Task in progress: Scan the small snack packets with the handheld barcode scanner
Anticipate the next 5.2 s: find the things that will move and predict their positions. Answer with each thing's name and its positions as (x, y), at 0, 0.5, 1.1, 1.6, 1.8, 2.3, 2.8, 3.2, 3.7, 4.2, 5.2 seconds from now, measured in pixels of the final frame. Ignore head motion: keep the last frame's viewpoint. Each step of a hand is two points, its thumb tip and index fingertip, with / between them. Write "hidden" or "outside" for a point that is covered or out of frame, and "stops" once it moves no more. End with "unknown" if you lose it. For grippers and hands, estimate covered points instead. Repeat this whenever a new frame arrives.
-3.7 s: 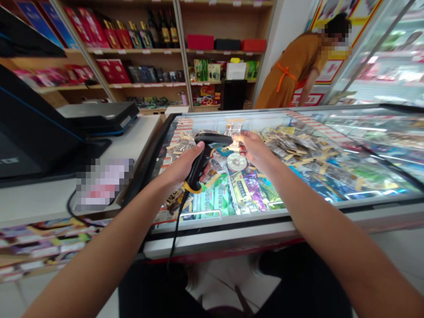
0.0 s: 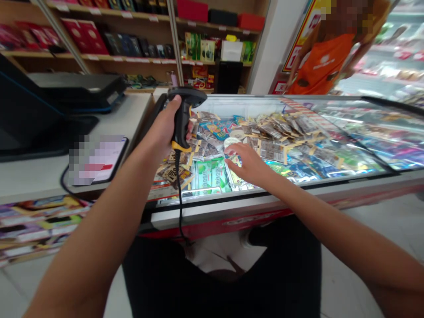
black and yellow barcode scanner: (183, 113) (171, 110) (193, 123) (189, 119) (188, 119) (182, 114) (176, 113) (187, 117) (198, 127) (203, 129) (189, 114)
small tan-edged snack packet: hidden (179, 170) (229, 120) (244, 112) (274, 111) hidden hidden hidden hidden hidden hidden
small tan-edged snack packet: hidden hidden hidden hidden hidden hidden (196, 147) (222, 139) (230, 133) (235, 134) (269, 123)
left hand: (176, 95)/(192, 114) (163, 90)/(180, 111) (191, 101)/(199, 126) (188, 98)/(197, 123) (187, 99)/(197, 122) (180, 92)/(192, 116) (171, 89)/(185, 111) (189, 99)/(195, 123) (204, 114)/(200, 140) (210, 118)/(204, 144) (192, 96)/(195, 120)
right hand: (227, 160)/(224, 155) (183, 181)/(178, 171) (236, 122)/(231, 117) (250, 115)/(245, 110) (267, 116)/(266, 111) (225, 138)/(224, 131) (193, 159)/(195, 141) (231, 147)/(215, 129) (230, 130)/(229, 113) (233, 128)/(235, 118) (225, 146)/(225, 144)

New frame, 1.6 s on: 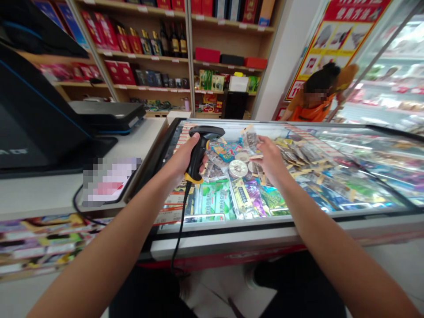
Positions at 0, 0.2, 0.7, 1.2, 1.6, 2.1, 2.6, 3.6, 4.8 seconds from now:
black and yellow barcode scanner: (200, 148) (199, 147) (194, 143) (189, 142) (199, 146) (208, 156) (212, 158) (200, 144) (194, 143)
small tan-edged snack packet: (250, 140) (280, 140) hidden hidden hidden hidden hidden hidden hidden
small tan-edged snack packet: hidden hidden hidden (204, 170) (229, 164) (237, 159) (242, 159) (275, 152) hidden
left hand: (201, 130)/(207, 151) (200, 131)/(207, 150) (195, 125)/(203, 145) (187, 122)/(196, 140) (202, 132)/(205, 151) (215, 144)/(209, 166) (219, 148)/(212, 171) (204, 130)/(205, 148) (196, 129)/(199, 148)
right hand: (257, 144)/(252, 138) (273, 145)/(271, 140) (232, 164)/(231, 157) (200, 181)/(203, 164) (237, 172)/(223, 155) (237, 156)/(237, 140) (240, 154)/(242, 145) (232, 171)/(232, 168) (206, 161)/(207, 156)

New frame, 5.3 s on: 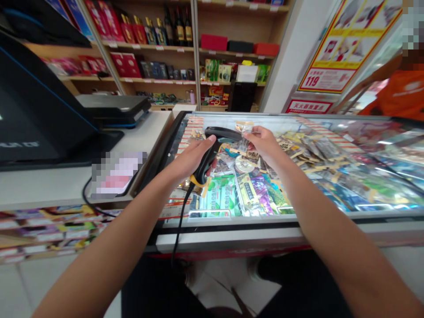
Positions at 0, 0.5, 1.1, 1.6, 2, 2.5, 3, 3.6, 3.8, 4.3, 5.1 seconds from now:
black and yellow barcode scanner: (213, 149) (217, 154) (199, 137) (199, 138) (200, 141) (215, 151) (221, 149) (192, 133) stops
small tan-edged snack packet: (246, 135) (248, 133) (284, 148) (284, 148) (284, 148) hidden hidden hidden hidden hidden hidden
small tan-edged snack packet: hidden hidden hidden (213, 163) (227, 147) (239, 146) (241, 146) hidden hidden hidden hidden
left hand: (218, 134)/(216, 158) (225, 141)/(219, 166) (199, 119)/(207, 138) (198, 121)/(206, 140) (200, 125)/(207, 145) (214, 162)/(207, 164) (220, 163)/(215, 162) (193, 120)/(196, 140) (194, 120)/(201, 140) (192, 120)/(200, 139) (192, 118)/(202, 136)
right hand: (240, 133)/(245, 133) (243, 130)/(249, 130) (218, 150)/(219, 145) (213, 169)/(215, 152) (231, 152)/(233, 133) (242, 157)/(233, 129) (241, 156)/(231, 131) (231, 148)/(235, 142) (204, 156)/(211, 146) (217, 169)/(208, 161) (203, 168)/(209, 159)

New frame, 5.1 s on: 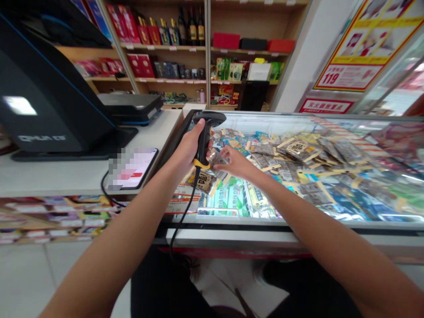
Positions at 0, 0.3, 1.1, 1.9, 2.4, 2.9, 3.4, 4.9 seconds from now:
black and yellow barcode scanner: (205, 133) (207, 135) (205, 134) (199, 127) (214, 139) (221, 147) (204, 135) (208, 136)
small tan-edged snack packet: (219, 159) (239, 134) (267, 140) (300, 164) stops
small tan-edged snack packet: (202, 179) (202, 179) (202, 179) (215, 159) (248, 135) (254, 133) (266, 146) hidden
left hand: (204, 114)/(214, 133) (206, 115)/(217, 135) (204, 115)/(213, 136) (194, 104)/(208, 126) (218, 120)/(221, 144) (227, 129)/(230, 151) (202, 117)/(212, 136) (205, 118)/(213, 140)
right hand: (213, 166)/(218, 157) (235, 137)/(243, 135) (265, 131)/(270, 123) (216, 165)/(214, 155) (254, 135)/(245, 131) (257, 130)/(253, 129) (267, 143)/(276, 142) (233, 139)/(235, 135)

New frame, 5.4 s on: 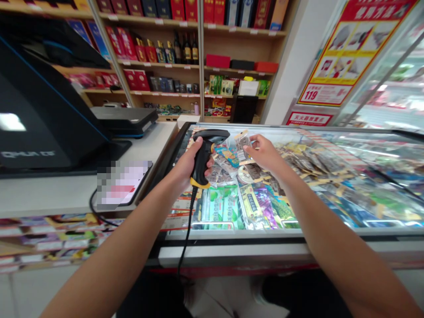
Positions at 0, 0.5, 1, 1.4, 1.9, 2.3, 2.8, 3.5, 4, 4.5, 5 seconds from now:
black and yellow barcode scanner: (204, 152) (201, 150) (192, 143) (192, 146) (210, 158) (207, 156) (205, 154) (182, 139) (183, 149) (199, 151) (221, 165)
small tan-edged snack packet: hidden hidden (208, 152) (212, 156) (238, 149) (242, 146) (248, 143) hidden hidden hidden hidden
small tan-edged snack packet: hidden hidden hidden hidden hidden hidden hidden hidden (205, 150) (238, 128) (254, 135)
left hand: (203, 134)/(212, 154) (201, 132)/(209, 152) (187, 128)/(197, 145) (187, 132)/(199, 147) (208, 141)/(216, 159) (205, 141)/(216, 157) (202, 138)/(213, 154) (174, 124)/(189, 139) (176, 137)/(187, 146) (197, 132)/(207, 150) (226, 153)/(226, 173)

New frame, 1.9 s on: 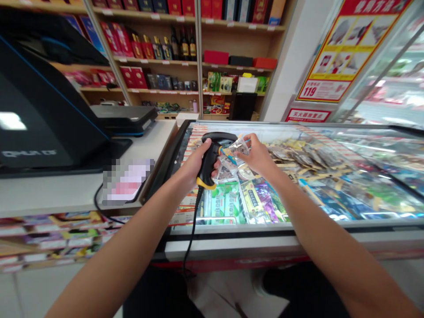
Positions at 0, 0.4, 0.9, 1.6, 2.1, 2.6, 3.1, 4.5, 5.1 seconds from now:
black and yellow barcode scanner: (212, 155) (209, 154) (207, 151) (184, 137) (185, 146) (201, 149) (224, 161) (194, 138) (186, 142)
small tan-edged snack packet: (239, 147) (242, 143) (249, 141) hidden hidden hidden hidden hidden hidden
small tan-edged snack packet: hidden hidden hidden hidden (205, 148) (239, 126) (255, 132) hidden hidden
left hand: (209, 138)/(218, 156) (207, 138)/(218, 154) (203, 135)/(215, 151) (176, 122)/(191, 136) (178, 135)/(189, 143) (199, 129)/(209, 147) (229, 149)/(228, 169) (189, 120)/(201, 139) (184, 127)/(191, 142)
right hand: (235, 153)/(242, 143) (238, 151)/(247, 141) (244, 145)/(253, 135) (238, 146)/(238, 140) (204, 152)/(207, 149) (234, 131)/(234, 129) (249, 137)/(250, 135) (259, 144)/(261, 134) unknown

